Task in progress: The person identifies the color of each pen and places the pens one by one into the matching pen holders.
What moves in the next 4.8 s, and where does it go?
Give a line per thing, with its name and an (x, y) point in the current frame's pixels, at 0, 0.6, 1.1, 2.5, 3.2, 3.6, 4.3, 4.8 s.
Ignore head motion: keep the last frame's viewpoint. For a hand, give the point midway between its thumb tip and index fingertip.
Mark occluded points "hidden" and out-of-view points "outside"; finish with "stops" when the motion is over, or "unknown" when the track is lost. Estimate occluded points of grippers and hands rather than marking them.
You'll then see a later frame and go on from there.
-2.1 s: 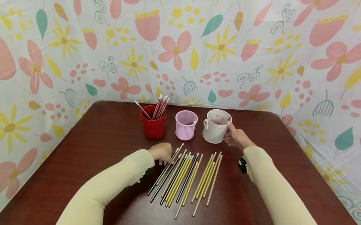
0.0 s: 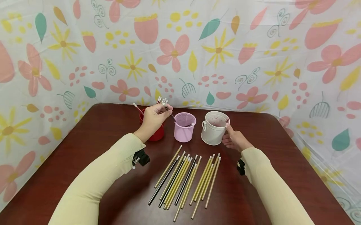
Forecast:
black pencil: (173, 117) (180, 121) (180, 124) (182, 126) (182, 126) (182, 126) hidden hidden
black pencil: (164, 181) (164, 181) (164, 181) (164, 181) (162, 179) (161, 169) (172, 136) (175, 99)
left hand: (178, 111) (185, 118) (185, 122) (173, 163) (178, 168) (176, 159) (182, 131) (184, 95)

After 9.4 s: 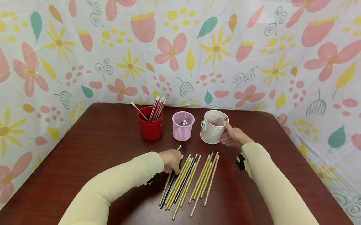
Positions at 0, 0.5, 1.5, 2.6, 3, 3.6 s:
black pencil: (172, 182) (169, 171) (174, 141) (178, 100) (186, 107) (184, 119)
gold pencil: (170, 175) (165, 165) stops
left hand: (181, 172) (181, 164) (182, 136) (181, 101) (189, 109) (188, 122)

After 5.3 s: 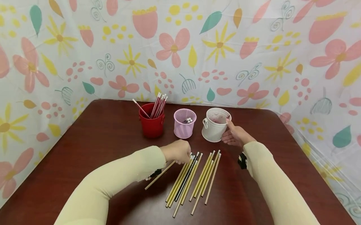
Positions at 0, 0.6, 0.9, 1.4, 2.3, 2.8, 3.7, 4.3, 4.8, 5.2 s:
black pencil: (187, 177) (186, 178) (188, 176) (189, 170) (192, 118) (174, 89) (186, 102) (187, 114) (186, 118) hidden

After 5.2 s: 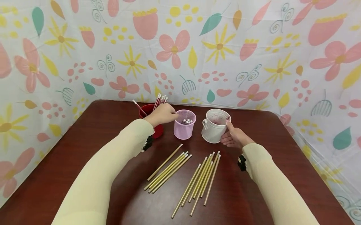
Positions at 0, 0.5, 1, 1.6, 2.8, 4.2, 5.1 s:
gold pencil: (213, 180) (213, 180) (213, 180) (213, 180) (212, 180) (221, 174) (224, 135)
left hand: (180, 119) (152, 125) (152, 123) (151, 122) (149, 122) (150, 126) (150, 126)
right hand: (230, 130) (229, 130) (227, 137) (229, 163) (224, 165) (224, 156) (235, 126)

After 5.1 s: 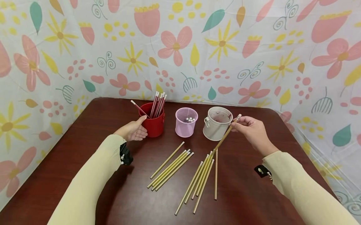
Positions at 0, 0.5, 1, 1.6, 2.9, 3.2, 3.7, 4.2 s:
gold pencil: (227, 134) (237, 120) (241, 107) (236, 109) (230, 120) (228, 121) (231, 121) (233, 120)
right hand: (238, 124) (252, 110) (259, 98) (250, 101) (236, 119) (234, 120) (240, 125) (226, 160)

